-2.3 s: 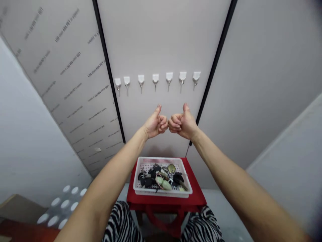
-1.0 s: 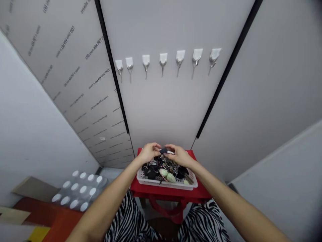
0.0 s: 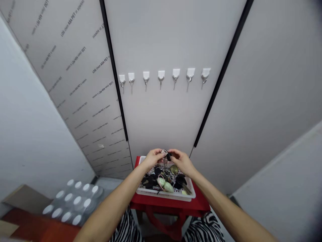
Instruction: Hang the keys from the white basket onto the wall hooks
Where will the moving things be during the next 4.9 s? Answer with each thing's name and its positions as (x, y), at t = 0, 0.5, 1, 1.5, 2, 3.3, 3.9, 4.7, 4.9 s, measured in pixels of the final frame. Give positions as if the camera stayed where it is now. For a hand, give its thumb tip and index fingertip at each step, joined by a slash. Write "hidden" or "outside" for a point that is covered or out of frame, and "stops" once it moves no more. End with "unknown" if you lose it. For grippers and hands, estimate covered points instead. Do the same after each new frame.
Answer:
bunch of black-headed keys: (167, 156) (170, 156) (174, 151) (201, 103) (202, 89) (201, 92) stops
black lanyard keychain with green charms: (165, 184) (165, 184) (165, 184) (165, 184) (165, 184) (168, 180) (175, 147) (175, 141) (174, 139)
left hand: (167, 155)/(166, 155) (168, 153)/(168, 151) (169, 147)/(172, 146) (198, 102)/(197, 101) (197, 90)/(196, 90) (158, 175)/(162, 173) (169, 152)/(170, 146) (174, 140)/(174, 134) (174, 135)/(173, 133)
right hand: (170, 157)/(168, 153) (173, 153)/(172, 154) (176, 146)/(178, 148) (204, 96)/(206, 99) (206, 80)/(207, 84) (166, 169)/(168, 169) (176, 134)/(179, 135) (177, 127)/(180, 129) (178, 128)/(178, 129)

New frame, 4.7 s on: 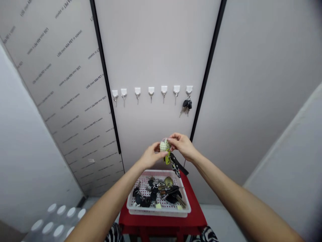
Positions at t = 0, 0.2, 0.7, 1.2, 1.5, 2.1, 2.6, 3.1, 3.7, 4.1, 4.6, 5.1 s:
black lanyard keychain with green charms: (167, 152) (165, 150) (155, 148) (176, 163) (165, 152) (166, 155) (178, 125) (172, 129) (175, 129) stops
left hand: (165, 151)/(165, 145) (165, 147)/(164, 144) (153, 146)/(152, 140) (172, 145)/(174, 143) (168, 141)/(170, 144) (173, 136)/(171, 136) (180, 105)/(179, 107) (173, 114)/(175, 112) (149, 182)/(152, 179) (152, 189)/(154, 188) (152, 187)/(155, 184) (150, 179)/(150, 181)
right hand: (167, 139)/(170, 140) (168, 139)/(168, 140) (174, 147)/(175, 149) (170, 133)/(172, 137) (176, 126)/(172, 131) (174, 124)/(175, 126) (181, 92)/(180, 95) (176, 101)/(177, 103) (163, 182)/(160, 182) (162, 188)/(161, 185) (162, 185)/(160, 185) (173, 202)/(166, 195)

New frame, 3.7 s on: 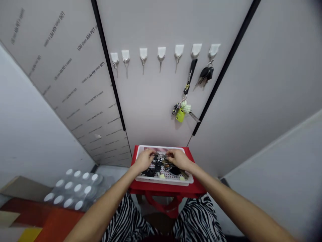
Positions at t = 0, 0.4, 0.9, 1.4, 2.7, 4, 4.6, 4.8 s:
car key fob with leather strap: (172, 167) (172, 167) (172, 167) (171, 165) (171, 120) (172, 93) stops
left hand: (154, 157)/(157, 154) (158, 163)/(159, 162) (157, 161)/(160, 158) (156, 154)/(155, 156) (173, 126)/(176, 127) (161, 126)/(163, 124) (157, 166)/(159, 160) (156, 164)/(158, 162)
right hand: (168, 158)/(166, 157) (167, 162)/(166, 160) (167, 160)/(165, 159) (178, 175)/(171, 169) (173, 110)/(170, 109) (169, 123)/(166, 121) (162, 164)/(159, 162) (164, 163)/(160, 160)

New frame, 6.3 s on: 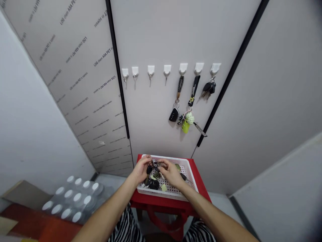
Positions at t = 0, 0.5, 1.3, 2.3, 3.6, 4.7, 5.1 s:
silver and black keys on metal clip: (153, 167) (156, 169) (157, 166) (161, 157) (164, 100) stops
dark round-headed keys on metal clip: (184, 179) (184, 179) (184, 179) (184, 179) (184, 179) (176, 178) (175, 179)
left hand: (152, 160)/(151, 160) (154, 165)/(153, 160) (158, 160)/(156, 154) (164, 146)/(163, 147) (161, 116)/(160, 113) (158, 181)/(162, 179) (159, 180)/(163, 178)
right hand: (158, 168)/(156, 162) (162, 164)/(161, 169) (161, 162)/(157, 159) (161, 151)/(159, 147) (169, 105)/(168, 100) (178, 184)/(174, 181) (176, 184)/(173, 181)

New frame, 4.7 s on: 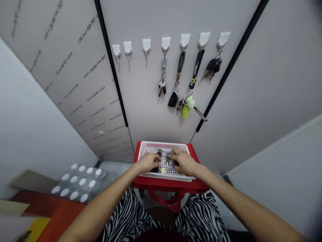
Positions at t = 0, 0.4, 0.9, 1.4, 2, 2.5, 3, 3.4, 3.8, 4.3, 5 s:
dark round-headed keys on metal clip: (175, 162) (174, 163) (174, 160) (169, 157) (162, 152) (156, 120) (146, 72) (145, 83) stops
small set of black keys: (154, 169) (154, 169) (154, 169) (154, 169) (154, 169) (154, 169) (154, 169) (154, 169) (152, 167) (161, 165) (165, 166)
left hand: (158, 165)/(161, 163) (159, 164)/(162, 162) (158, 163)/(162, 162) (160, 162)/(163, 161) (162, 151)/(167, 151) (156, 125)/(157, 124) (145, 76)/(146, 77) (146, 109)/(146, 106) (149, 152)/(152, 150) (152, 164)/(157, 160) (163, 173)/(163, 169)
right hand: (177, 167)/(174, 164) (175, 167)/(172, 164) (175, 165)/(173, 164) (174, 159)/(169, 157) (164, 148)/(160, 147) (155, 112)/(154, 110) unknown

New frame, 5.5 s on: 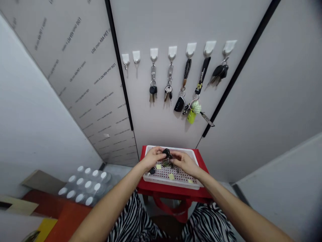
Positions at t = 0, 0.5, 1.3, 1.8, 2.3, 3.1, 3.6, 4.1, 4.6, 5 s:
small set of black keys: (167, 155) (160, 145) (142, 118) (131, 69) (136, 81) (132, 76) (136, 83) stops
black keys on a ring: (152, 171) (152, 171) (152, 171) (152, 171) (152, 171) (152, 171) (152, 171) (152, 171) (154, 163) (161, 155)
left hand: (168, 156)/(164, 153) (157, 146)/(155, 143) (142, 112)/(143, 113) (128, 59)/(131, 62) (133, 74)/(135, 75) (130, 67)/(130, 66) unknown
right hand: (171, 161)/(165, 155) (167, 144)/(166, 148) (142, 106)/(143, 107) (133, 56)/(131, 54) (137, 70)/(134, 69) (133, 69)/(135, 68) (139, 73)/(136, 71) (154, 164)/(151, 162) (156, 158)/(156, 160) (159, 145)/(160, 146)

